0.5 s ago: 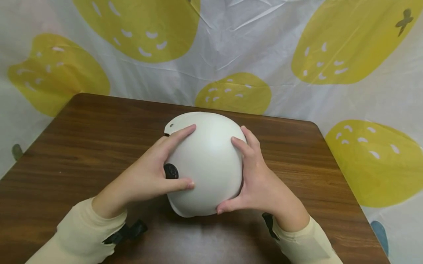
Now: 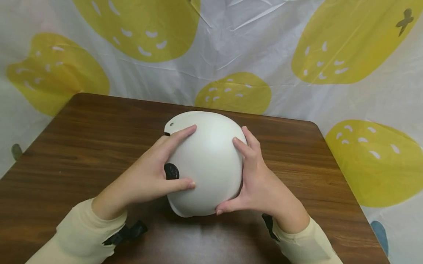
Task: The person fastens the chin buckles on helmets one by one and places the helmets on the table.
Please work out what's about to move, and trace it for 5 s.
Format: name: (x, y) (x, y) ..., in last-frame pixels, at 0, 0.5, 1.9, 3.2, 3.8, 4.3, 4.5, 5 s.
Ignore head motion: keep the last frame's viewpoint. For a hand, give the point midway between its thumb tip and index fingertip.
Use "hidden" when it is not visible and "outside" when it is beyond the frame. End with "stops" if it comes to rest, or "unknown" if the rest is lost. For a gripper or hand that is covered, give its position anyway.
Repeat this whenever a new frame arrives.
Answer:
left hand: (199, 154) (198, 154) (195, 152) (189, 144) stops

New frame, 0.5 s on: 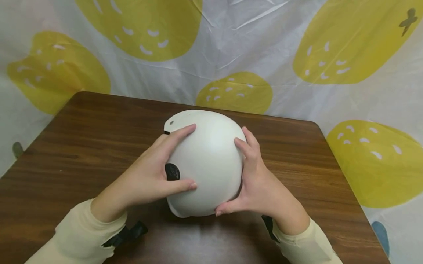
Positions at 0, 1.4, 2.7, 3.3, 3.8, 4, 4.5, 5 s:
left hand: (199, 154) (197, 152) (190, 144) (189, 144) (189, 145) stops

